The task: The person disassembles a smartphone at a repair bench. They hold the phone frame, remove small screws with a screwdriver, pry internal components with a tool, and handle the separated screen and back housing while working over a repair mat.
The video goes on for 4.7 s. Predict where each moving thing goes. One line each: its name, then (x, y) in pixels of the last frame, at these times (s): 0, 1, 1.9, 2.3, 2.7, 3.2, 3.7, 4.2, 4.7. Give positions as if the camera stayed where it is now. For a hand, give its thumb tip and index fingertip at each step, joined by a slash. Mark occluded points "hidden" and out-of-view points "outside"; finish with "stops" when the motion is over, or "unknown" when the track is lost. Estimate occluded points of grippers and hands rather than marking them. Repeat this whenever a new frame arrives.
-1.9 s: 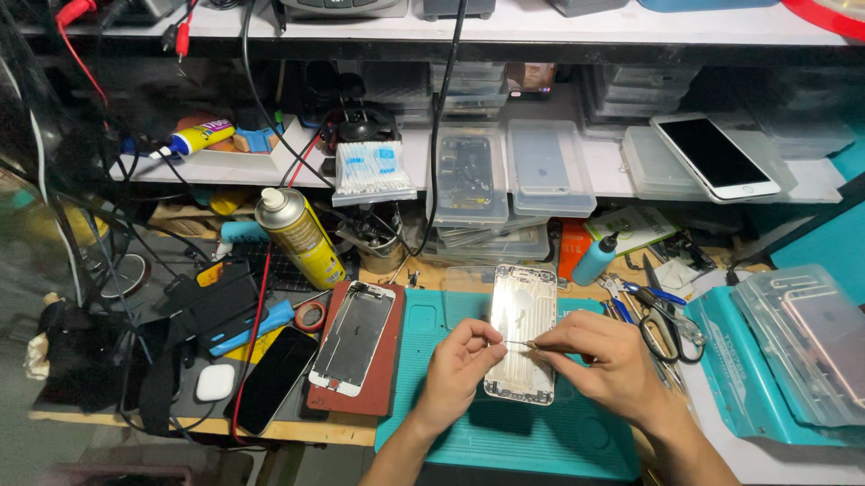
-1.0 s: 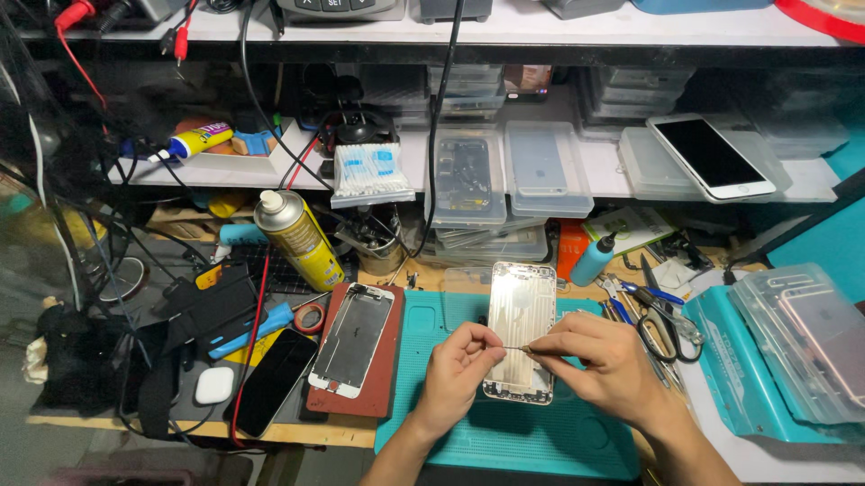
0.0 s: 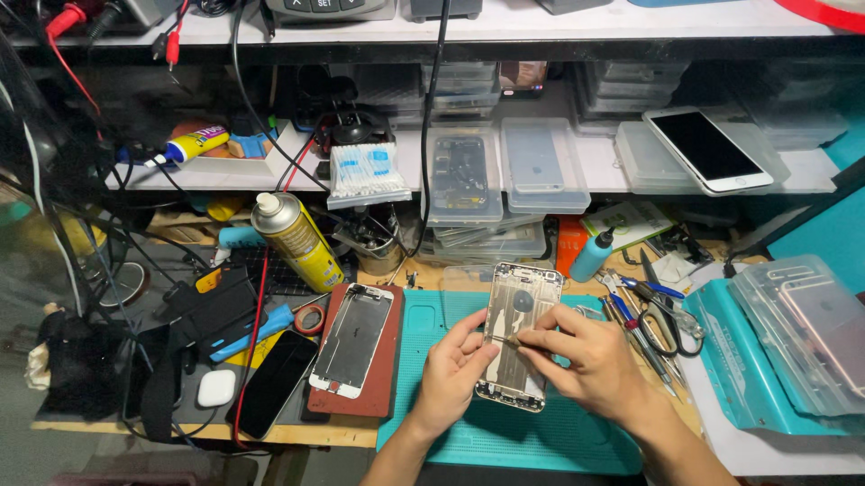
gold phone back housing: (519, 336) (519, 338) (510, 333) (514, 330) (521, 326) (523, 329) (520, 330) (516, 322) (512, 315)
thin metal tweezers: (522, 344) (518, 345) (510, 343) (517, 341) (526, 337) (528, 341) (531, 340) (525, 334) (520, 326)
left hand: (493, 348)/(493, 311) (490, 347)/(494, 318) (481, 330)/(483, 314) (487, 327)/(486, 317) (493, 322)/(493, 309) (496, 324)/(499, 314) (495, 323)/(501, 316) (494, 317)/(497, 312) (483, 310)/(492, 301)
right hand: (526, 354)/(522, 335) (521, 356)/(518, 337) (508, 349)/(504, 333) (513, 348)/(512, 332) (517, 343)/(521, 325) (520, 348)/(526, 326) (522, 337)/(522, 324) (515, 339)/(517, 319) (509, 332)/(514, 315)

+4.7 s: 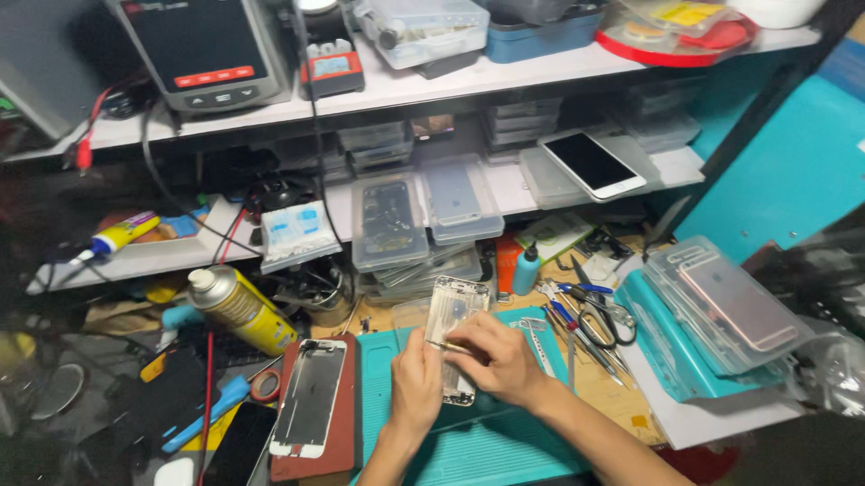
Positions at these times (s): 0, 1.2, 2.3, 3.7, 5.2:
gold phone back housing: (456, 340) (407, 321) (401, 321) (468, 347) (462, 344)
thin metal tweezers: (461, 350) (513, 361) (495, 351) (494, 361) (490, 370)
left hand: (428, 341)/(436, 331) (392, 341)/(398, 321) (395, 349)/(383, 321) (461, 377)/(456, 366) (457, 380)/(455, 374)
right hand: (453, 357)/(454, 341) (513, 371)/(507, 359) (498, 357)/(495, 348) (500, 368)/(489, 356) (498, 377)/(486, 366)

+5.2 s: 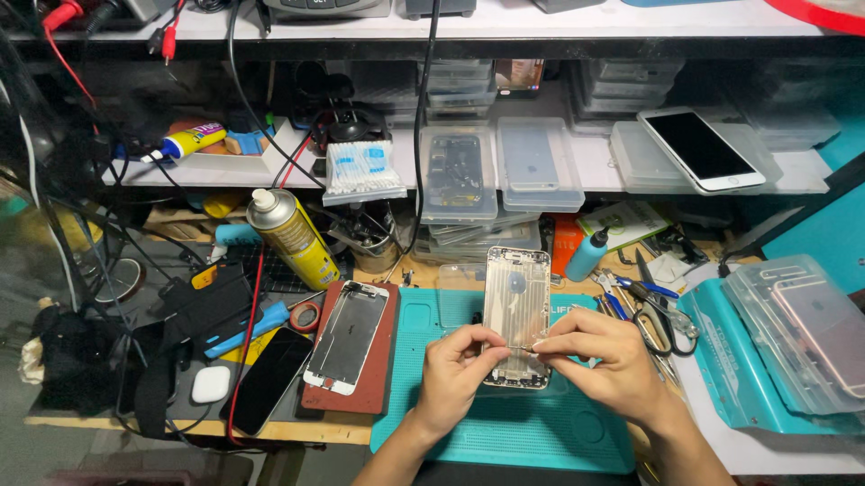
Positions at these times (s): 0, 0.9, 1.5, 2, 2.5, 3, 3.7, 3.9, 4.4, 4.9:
gold phone back housing: (515, 317) (514, 318) (513, 322) (513, 324) (513, 324) (512, 324) (507, 324) (506, 324) (516, 319) (535, 314)
thin metal tweezers: (543, 351) (542, 353) (530, 344) (517, 343) (518, 343) (515, 342) (507, 344) (506, 344) (517, 336) (541, 330)
left hand: (503, 353)/(502, 346) (502, 353)/(500, 349) (495, 351)/(476, 297) (494, 350)/(487, 306) (494, 350)/(488, 307) (494, 352)/(487, 309) (490, 348)/(487, 309) (491, 348)/(488, 307) (501, 341)/(499, 301) (518, 335)/(520, 300)
right hand: (550, 360)/(540, 346) (550, 361)/(540, 347) (536, 357)/(531, 338) (517, 351)/(515, 337) (518, 352)/(515, 335) (518, 351)/(514, 335) (507, 351)/(503, 335) (508, 354)/(504, 335) (515, 337)/(517, 326) (533, 337)/(538, 323)

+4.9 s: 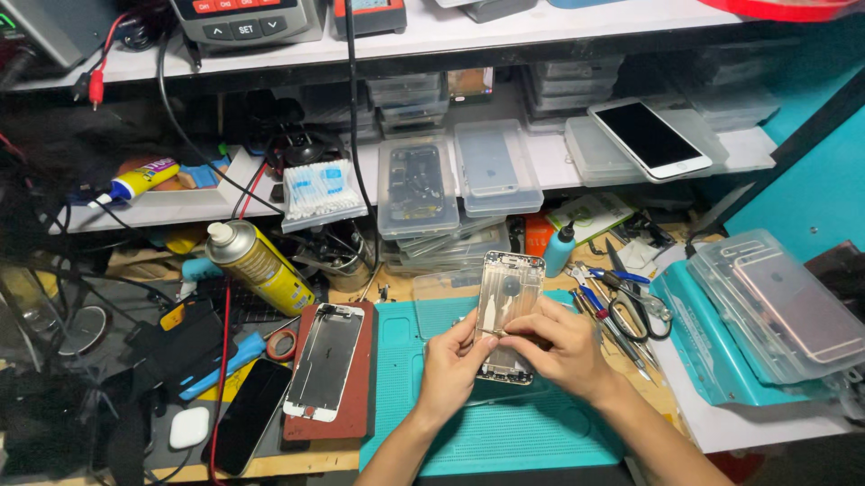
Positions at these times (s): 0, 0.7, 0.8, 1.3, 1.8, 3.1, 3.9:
gold phone back housing: (508, 317) (509, 314) (509, 314) (502, 315) (472, 305) (411, 315) (405, 320)
thin metal tweezers: (514, 333) (513, 330) (512, 331) (508, 332) (534, 304) (535, 332) (502, 348)
left hand: (493, 340)/(493, 305) (496, 335)/(497, 300) (495, 335)/(496, 301) (491, 335)/(492, 302) (460, 321)/(464, 294) (401, 332)/(407, 309) (395, 337)/(400, 314)
right hand: (507, 341)/(510, 327) (508, 336)/(508, 320) (507, 341)/(507, 322) (503, 338)/(504, 327) (525, 314)/(527, 301) (542, 342)/(537, 340) (506, 363)/(507, 355)

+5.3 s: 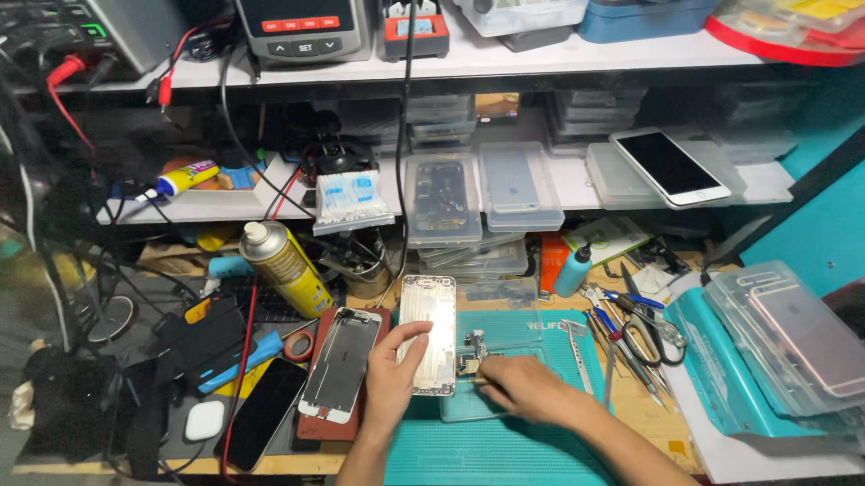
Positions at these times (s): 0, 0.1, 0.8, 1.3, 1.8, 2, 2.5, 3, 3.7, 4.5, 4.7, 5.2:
gold phone back housing: (426, 335) (436, 334) (522, 340) (516, 338) (507, 336) (507, 338) (513, 374) (510, 377) (508, 376) (503, 373) (492, 359) (483, 358)
thin metal tweezers: (482, 377) (500, 361) (559, 340) (553, 345) (545, 351) (542, 351) (514, 350) (511, 350) (510, 349) (502, 351) (530, 310) (528, 301)
left hand: (425, 337)/(430, 326) (438, 341)/(440, 331) (526, 352)/(522, 345) (515, 345)/(516, 343) (511, 350)/(512, 344) (512, 350)/(509, 330) (496, 368)/(505, 323) (494, 370)/(505, 327) (491, 370)/(503, 329) (486, 355)/(489, 336) (467, 340)/(476, 333) (469, 339)/(483, 339)
right hand: (484, 391)/(489, 383) (504, 371)/(505, 361) (547, 348)/(551, 338) (539, 353)/(541, 339) (531, 358)/(530, 345) (532, 358)/(530, 345) (512, 358)/(507, 347) (508, 357)/(501, 347) (505, 357)/(498, 347) (501, 353)/(490, 341) (520, 317)/(519, 296) (507, 312)/(499, 287)

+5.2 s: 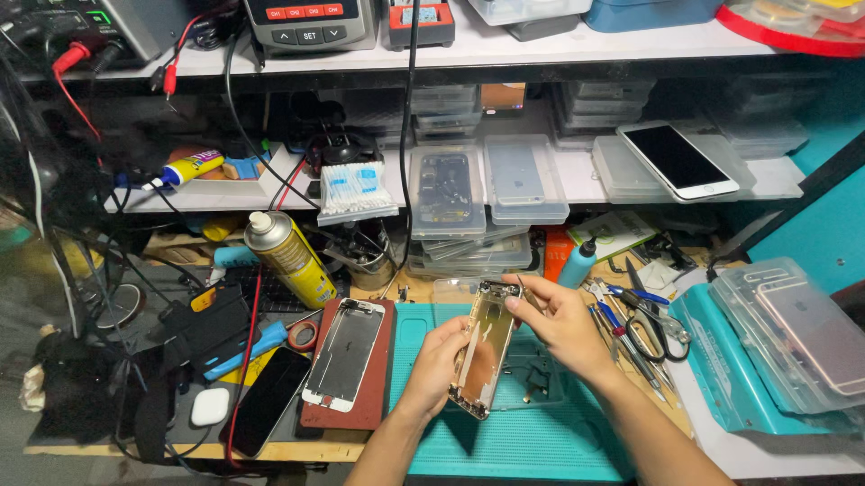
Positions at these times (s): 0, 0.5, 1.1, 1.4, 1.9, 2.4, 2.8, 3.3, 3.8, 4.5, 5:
gold phone back housing: (485, 350) (483, 355) (479, 356) (456, 328) (447, 326) (466, 335) (460, 341) (441, 339) stops
thin metal tweezers: (531, 294) (528, 297) (525, 301) (571, 293) (559, 339) (559, 342) (555, 339) (536, 354) (563, 343) (530, 370) (526, 381)
left hand: (471, 332)/(485, 332) (473, 338)/(490, 341) (470, 334)/(485, 334) (449, 314)/(463, 314) (437, 314)/(453, 309) (444, 318)/(461, 302) (443, 320)/(441, 292) (437, 329)/(424, 291) (452, 331)/(451, 298) (440, 331)/(450, 323) (444, 332)/(454, 325)
right hand: (509, 305)/(502, 280) (504, 304)/(499, 284) (503, 311)/(496, 291) (569, 289)/(561, 304) (561, 345)/(560, 337) (560, 347)/(561, 342) (556, 346)/(557, 339) (538, 362)/(536, 352) (562, 350)/(560, 341) (533, 376)/(525, 365) (528, 386)/(522, 376)

